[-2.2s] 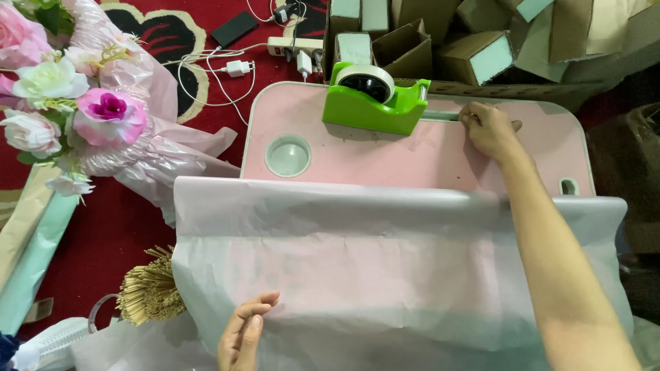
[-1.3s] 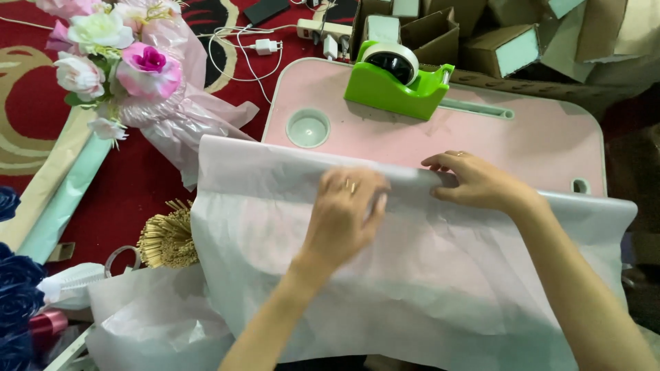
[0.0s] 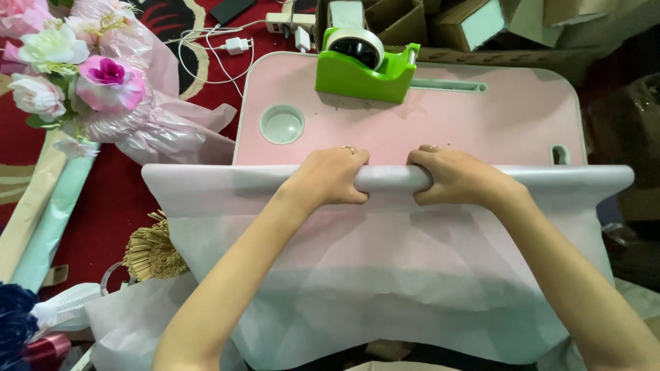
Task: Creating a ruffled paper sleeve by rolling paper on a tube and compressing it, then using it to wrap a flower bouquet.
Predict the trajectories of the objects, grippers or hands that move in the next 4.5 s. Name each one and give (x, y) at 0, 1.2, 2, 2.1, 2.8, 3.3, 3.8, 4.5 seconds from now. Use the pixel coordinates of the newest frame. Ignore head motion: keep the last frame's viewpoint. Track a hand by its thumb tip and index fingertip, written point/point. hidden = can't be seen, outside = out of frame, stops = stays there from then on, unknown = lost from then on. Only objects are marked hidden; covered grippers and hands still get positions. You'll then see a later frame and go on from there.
pale pink wrapping paper sheet: (392, 242) (380, 331) (410, 338) (409, 336) (413, 353) outside outside (413, 352)
left hand: (362, 199)/(363, 166) (329, 310)/(316, 284) (349, 305)/(339, 293) (346, 306)/(336, 297) (342, 323)/(332, 314) outside/(348, 360) (378, 362)/(343, 341) (365, 321)/(345, 319)
right hand: (422, 203)/(411, 173) (442, 309)/(460, 283) (492, 324)/(508, 314) (487, 327)/(500, 315) (499, 343)/(520, 337) outside outside (481, 345)/(505, 340)

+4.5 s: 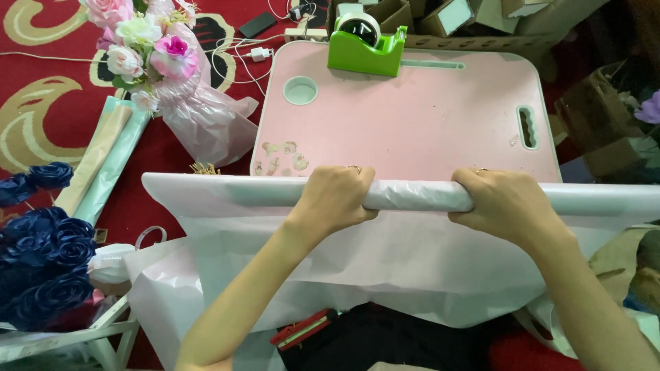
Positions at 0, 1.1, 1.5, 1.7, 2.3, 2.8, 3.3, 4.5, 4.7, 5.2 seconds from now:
pale pink wrapping paper sheet: (407, 237) (410, 238) (404, 240) (402, 239) (393, 241) (398, 239) (391, 234) (380, 232) (380, 234) (369, 232)
left hand: (368, 203)/(353, 193) (372, 207)/(351, 194) (387, 218)/(373, 193) (391, 217)/(378, 192) (384, 220)/(369, 197) (378, 219)/(363, 198) (385, 214)/(368, 190) (390, 222)/(368, 196) (388, 224)/(371, 197) (371, 215)/(342, 204)
right hand: (456, 210)/(472, 200) (458, 215)/(474, 202) (425, 227)/(433, 193) (415, 229)/(426, 195) (399, 221)/(392, 194) (428, 218)/(435, 187) (416, 217)/(416, 182) (414, 213)/(427, 193) (421, 224)/(429, 194) (460, 203)/(474, 194)

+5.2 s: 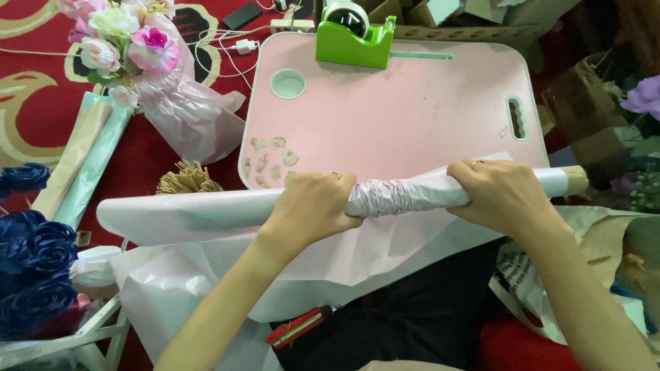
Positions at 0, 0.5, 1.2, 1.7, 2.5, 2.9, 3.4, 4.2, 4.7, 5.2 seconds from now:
pale pink wrapping paper sheet: (361, 229) (363, 230) (349, 229) (347, 228) (345, 232) (344, 230) (347, 229) (349, 236) (357, 226) (372, 226)
long brown cardboard tube: (392, 197) (400, 200) (381, 200) (379, 199) (377, 204) (378, 199) (391, 197) (410, 204) (433, 205) (427, 205)
left hand: (362, 211)/(333, 201) (367, 224)/(344, 200) (350, 222)/(332, 196) (353, 221)/(331, 195) (357, 227)/(332, 201) (349, 224)/(325, 198) (359, 224)/(333, 199) (374, 222)/(367, 195) (343, 217)/(338, 200) (365, 217)/(359, 198)
right hand: (451, 197)/(466, 188) (438, 205)/(444, 190) (451, 212)/(451, 178) (436, 202)/(444, 185) (401, 210)/(410, 198) (433, 205)/(442, 182) (418, 197)/(431, 185) (387, 223)/(385, 186) (416, 221)/(418, 192) (409, 219)/(421, 194)

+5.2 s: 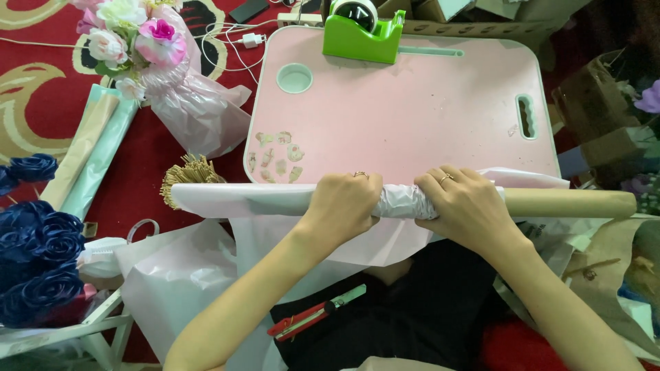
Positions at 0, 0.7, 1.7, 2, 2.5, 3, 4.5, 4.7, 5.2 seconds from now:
pale pink wrapping paper sheet: (376, 223) (380, 229) (379, 240) (364, 231) (371, 220) (375, 220) (387, 234) (386, 225) (388, 218)
long brown cardboard tube: (433, 202) (431, 201) (439, 207) (430, 198) (431, 189) (424, 194) (415, 204) (429, 196) (446, 198)
left hand: (370, 214)/(364, 194) (384, 214)/(380, 196) (388, 225)/(385, 199) (338, 207)/(333, 198) (332, 204)/(322, 193) (344, 198)/(336, 194) (372, 222)/(372, 193) (358, 218)/(367, 169) (335, 203)/(324, 191)
right hand: (414, 217)/(427, 191) (403, 214)/(414, 191) (403, 223)/(415, 197) (424, 228)/(431, 173) (472, 205)/(489, 159) (452, 205)/(466, 184) (439, 217)/(448, 192) (456, 210)/(466, 191) (465, 210)/(477, 190)

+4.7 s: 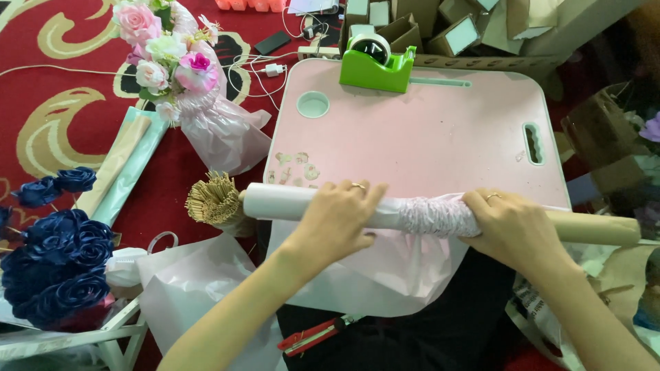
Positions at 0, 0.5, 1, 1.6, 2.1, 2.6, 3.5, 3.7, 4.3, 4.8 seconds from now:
pale pink wrapping paper sheet: (397, 242) (399, 236) (406, 240) (413, 242) (404, 249) (414, 243) (421, 240) stops
long brown cardboard tube: (438, 216) (455, 219) (444, 222) (429, 226) (436, 229) (452, 226) (450, 224) (445, 225) (454, 225) (459, 226)
left hand: (371, 235)/(380, 189) (348, 221)/(339, 209) (368, 224)/(357, 216) (394, 234)/(373, 223) (386, 247)/(385, 219) (353, 233)/(347, 218) (388, 227)/(388, 223) (389, 240)/(389, 216) (365, 226)/(355, 217) (367, 227)/(357, 221)
right hand: (464, 231)/(473, 212) (474, 231)/(484, 212) (462, 227)/(474, 217) (460, 240)/(462, 218) (405, 254)/(413, 217) (427, 247)/(448, 215) (422, 232)/(443, 214) (430, 238)/(442, 214) (436, 238)/(455, 217) (434, 236)/(453, 218)

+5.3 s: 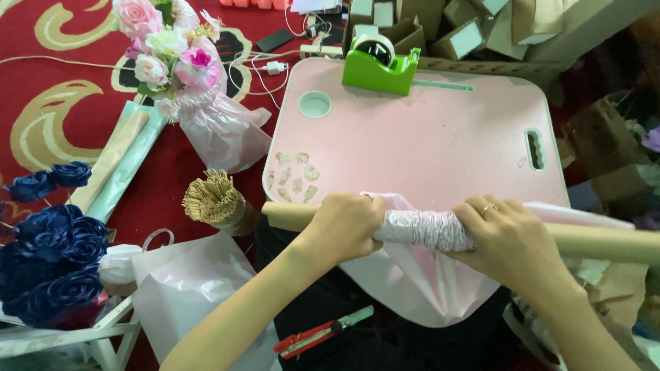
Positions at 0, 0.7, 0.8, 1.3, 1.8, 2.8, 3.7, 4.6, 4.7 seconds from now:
pale pink wrapping paper sheet: (431, 247) (432, 251) (433, 252) (434, 259) (451, 268) (461, 302) (447, 253) (431, 246) (429, 249)
long brown cardboard tube: (466, 232) (471, 239) (472, 240) (469, 242) (467, 236) (416, 270) (400, 237) (378, 237) (376, 241)
left hand: (376, 236)/(367, 220) (378, 241)/(364, 229) (380, 240)/(367, 231) (387, 251)/(378, 238) (373, 270)/(378, 234) (330, 305)/(350, 248) (346, 261)/(340, 241) (350, 241)/(352, 231) (350, 247)/(356, 237)
right hand: (448, 250)/(464, 224) (448, 247)/(469, 232) (447, 249)/(468, 231) (443, 259)/(462, 235) (386, 267)/(388, 222) (412, 293)/(419, 253) (541, 243)/(536, 202) (483, 236)/(483, 221) (481, 239)/(478, 226)

